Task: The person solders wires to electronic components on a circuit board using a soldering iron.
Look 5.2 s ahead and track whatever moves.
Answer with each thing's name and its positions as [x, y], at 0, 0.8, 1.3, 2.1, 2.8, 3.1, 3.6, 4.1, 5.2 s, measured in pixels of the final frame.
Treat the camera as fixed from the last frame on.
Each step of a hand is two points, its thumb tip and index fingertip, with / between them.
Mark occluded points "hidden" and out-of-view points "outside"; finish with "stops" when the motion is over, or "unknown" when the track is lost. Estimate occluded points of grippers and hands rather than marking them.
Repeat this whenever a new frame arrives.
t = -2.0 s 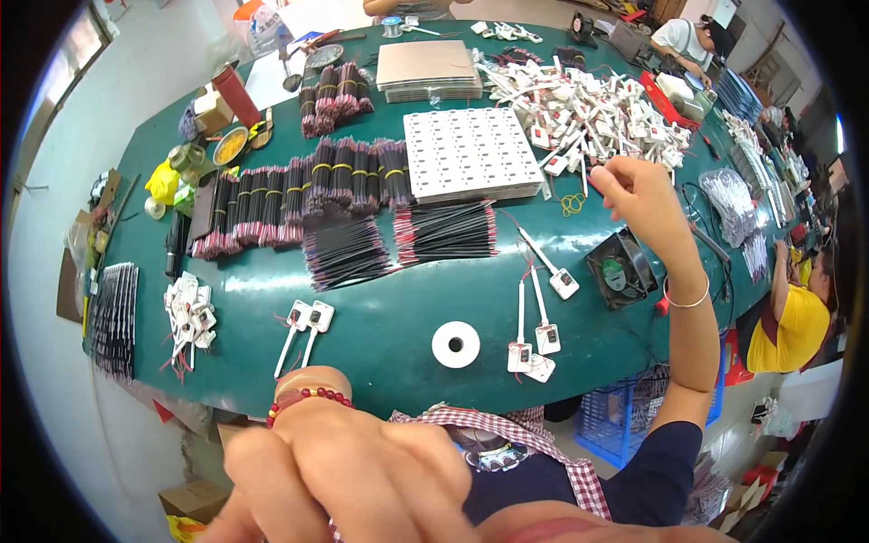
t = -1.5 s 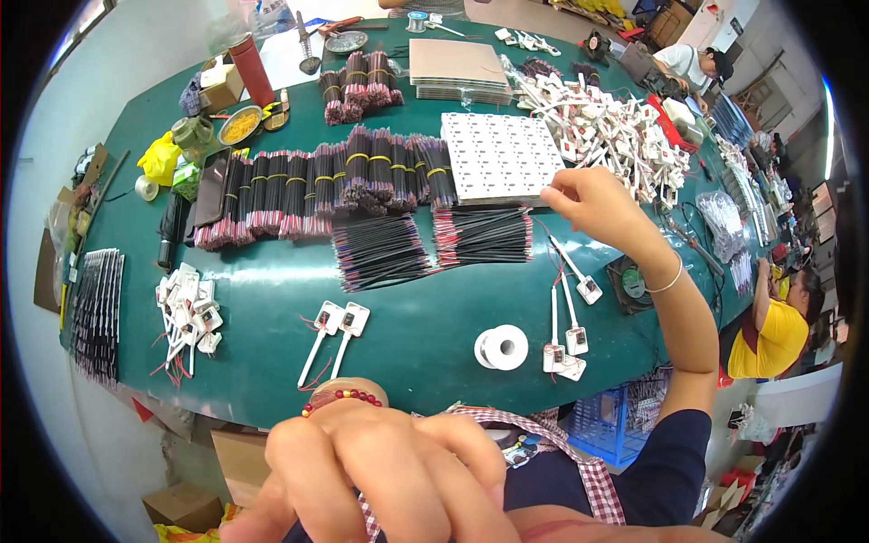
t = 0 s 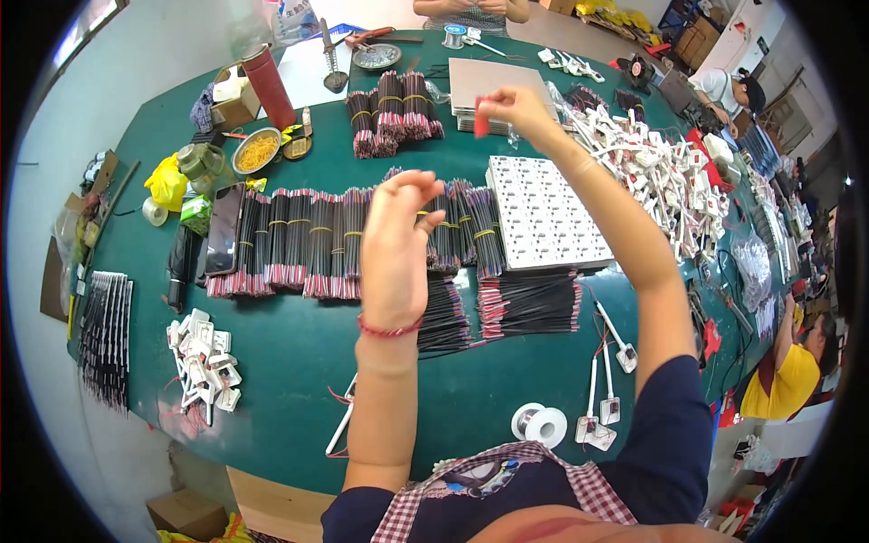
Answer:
white square housing cover: [603, 437] [603, 437] [603, 437] [603, 437] [603, 437] [603, 437] [603, 437] [603, 437] [632, 436]
thick bundle of short red wires: [482, 117] [501, 224] [526, 229] [528, 263] [496, 78] [487, 94] hidden hidden hidden
small bunch of short red wires: hidden hidden hidden hidden [623, 338] [602, 363] [510, 390] hidden [480, 393]
left hand: [409, 184]/[424, 173] [519, 225]/[512, 229] [542, 229]/[542, 220] [541, 226]/[551, 237] [491, 84]/[493, 80] [480, 88]/[482, 63] [483, 371]/[475, 363] [490, 367]/[484, 364] [599, 430]/[613, 416]
right hand: [491, 108]/[493, 106] [526, 221]/[525, 222] [546, 207]/[549, 216] [550, 226]/[545, 235] [624, 315]/[620, 325] [605, 350]/[598, 360] [511, 363]/[511, 368] [507, 366]/[518, 368] [634, 440]/[635, 423]

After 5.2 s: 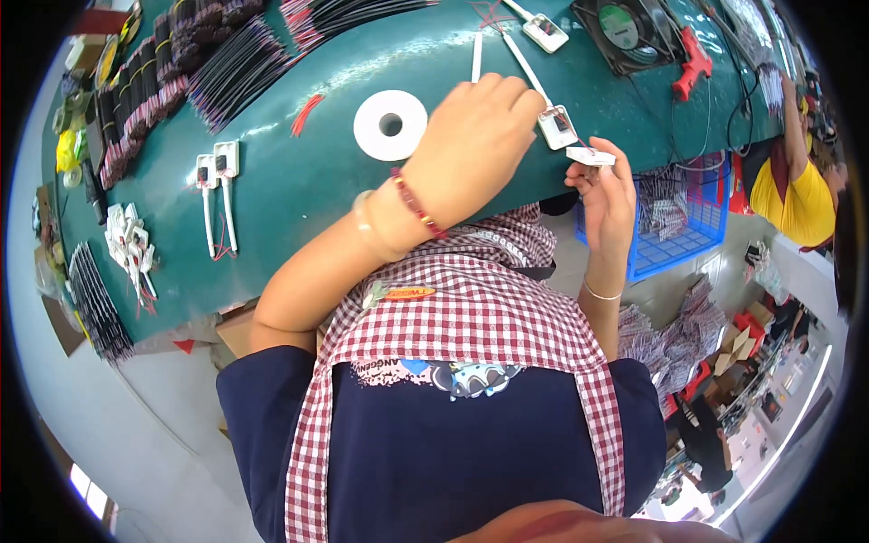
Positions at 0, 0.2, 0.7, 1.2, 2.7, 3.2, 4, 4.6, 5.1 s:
red soldering gun: [695, 61] [695, 61] [695, 61] [695, 61] [765, 166] [823, 264] [529, 179] [500, 176] [506, 170]
white switch housing with tube: [557, 126] [559, 134] [558, 123] [352, 185] [352, 177] [364, 188] [382, 192] stops
white square housing cover: [591, 156] [576, 165] [555, 187] [374, 222] [352, 243] stops
left hand: [517, 134]/[531, 109] [543, 115]/[555, 101] [513, 112]/[539, 90] [331, 179]/[344, 164] [370, 210]/[361, 205] [363, 207]/[354, 204] [360, 193]/[354, 194] stops
right hand: [599, 166]/[596, 140] [588, 178]/[582, 151] [558, 216]/[572, 174] [420, 244]/[410, 214] [755, 169]/[747, 165] [810, 261]/[804, 250] [567, 225]/[542, 214] [544, 220]/[531, 227] [555, 214]/[539, 227]

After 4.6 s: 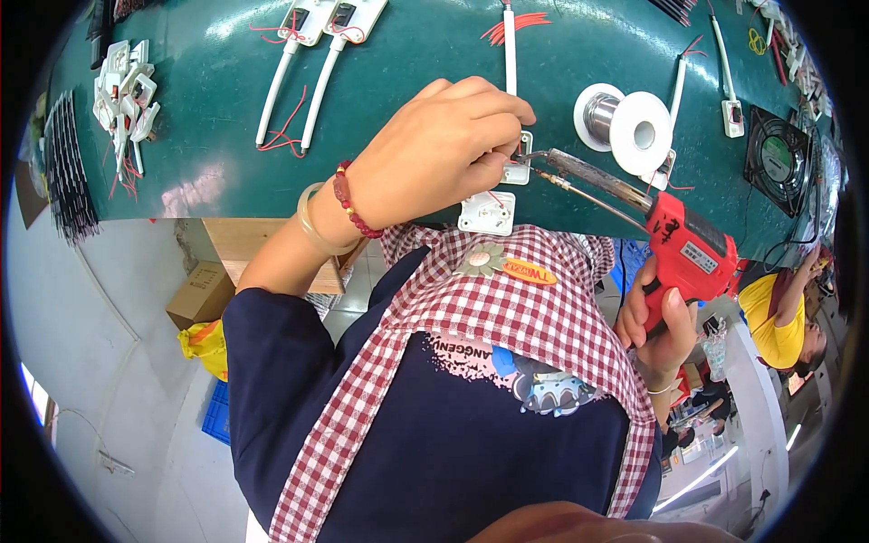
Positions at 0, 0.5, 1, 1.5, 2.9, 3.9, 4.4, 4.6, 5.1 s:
red soldering gun: [688, 251] [694, 249] [701, 249] [694, 246] [699, 246] [694, 243] [705, 246] stops
right hand: [678, 289]/[648, 273] [684, 287]/[655, 278] [692, 285]/[658, 265] [687, 283]/[654, 268] [690, 284]/[655, 259] [683, 282]/[651, 272] [696, 285]/[658, 260] unknown

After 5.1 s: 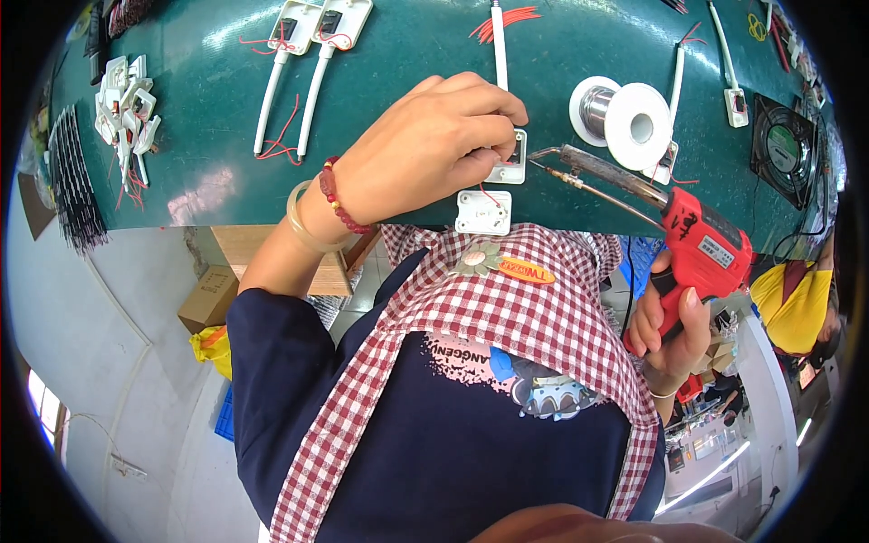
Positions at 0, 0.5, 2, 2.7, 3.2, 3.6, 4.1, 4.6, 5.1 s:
red soldering gun: [705, 247] [710, 263] [796, 295] [772, 293] [772, 289] [773, 281] stops
white switch housing with tube: [511, 156] [499, 151] [452, 199] [452, 199] [452, 199] [452, 199] [452, 199] [452, 199] [443, 152]
white square housing cover: [483, 213] [483, 213] [483, 213] [483, 213] [483, 213] [483, 213] [483, 213] [483, 213] [463, 196]
left hand: [487, 154]/[494, 151] [464, 151]/[471, 143] [215, 457]/[188, 445] [251, 328]/[339, 166] [292, 265]/[408, 130] [396, 325]/[387, 242] [185, 129]/outside [234, 77]/outside [455, 199]/[461, 145]
right hand: [697, 286]/[658, 259] [698, 302]/[662, 265] [780, 309]/[777, 266] [761, 303]/[759, 264] [760, 299]/[757, 262] [760, 292]/[755, 256] [757, 294]/[756, 259] [749, 294]/[749, 263] [755, 292]/[751, 256]

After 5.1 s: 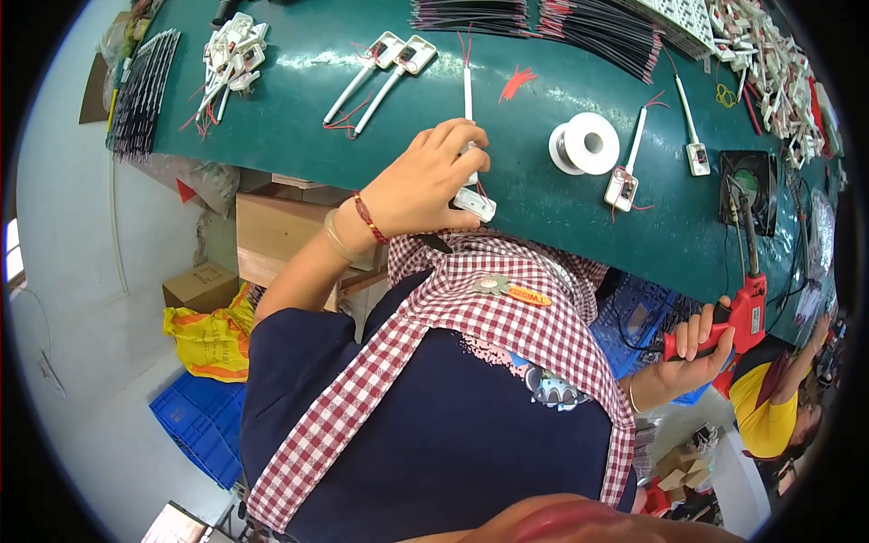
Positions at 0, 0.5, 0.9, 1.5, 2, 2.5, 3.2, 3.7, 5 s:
red soldering gun: [745, 315] [745, 312] [744, 316] [746, 312] [745, 313] [743, 308] [741, 311] [736, 308] [731, 243]
white switch housing with tube: [470, 163] [443, 174] [441, 172] [441, 172] [441, 172] [446, 166] [487, 97] [543, 73] [540, 145]
white square housing cover: [475, 205] [463, 210] [464, 212] [458, 211] [458, 211] [460, 213] [527, 147] [586, 131] [580, 153]
left hand: [467, 217]/[482, 167] [456, 228]/[449, 162] [451, 218]/[462, 123] [332, 118]/[464, 93] [391, 153]/[427, 94] [450, 232]/[471, 186] [509, 178]/[533, 129] [565, 146]/[576, 107] [520, 152]/[519, 131]
right hand: [733, 329]/[726, 295] [732, 326]/[725, 294] [731, 329]/[724, 296] [733, 325]/[725, 294] [730, 329]/[724, 295] [731, 324]/[722, 291] [728, 326]/[720, 293] [722, 322]/[714, 291] [703, 260]/[697, 220]

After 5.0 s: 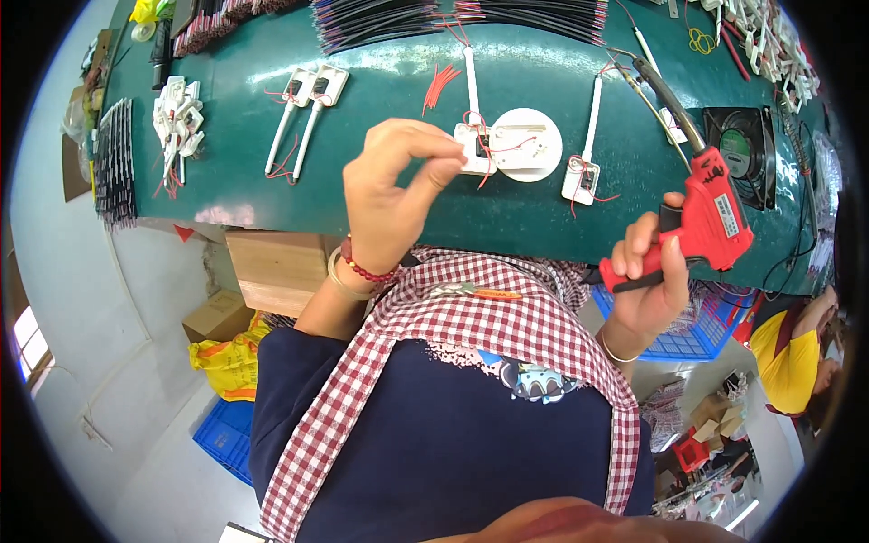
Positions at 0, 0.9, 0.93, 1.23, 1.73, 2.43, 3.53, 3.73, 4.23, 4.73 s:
red soldering gun: [711, 214] [727, 285] [727, 281] [729, 269] [725, 280] [821, 367] [803, 313] stops
white switch housing with tube: [474, 148] [494, 164] [496, 165] [495, 155] [493, 140] [489, 152] stops
left hand: [455, 161]/[448, 140] [520, 173]/[520, 123] [520, 173]/[521, 124] [527, 168]/[531, 124] [527, 167]/[532, 127] [409, 164]/[418, 122] [405, 67]/[464, 18] unknown
right hand: [679, 237]/[670, 190] [691, 326]/[689, 265] [689, 323]/[689, 261] [690, 308]/[697, 253] [688, 316]/[704, 276] [812, 361]/[820, 318] [794, 314]/[795, 278] [793, 312]/[793, 277] [790, 314]/[790, 278] [786, 316]/[785, 272]

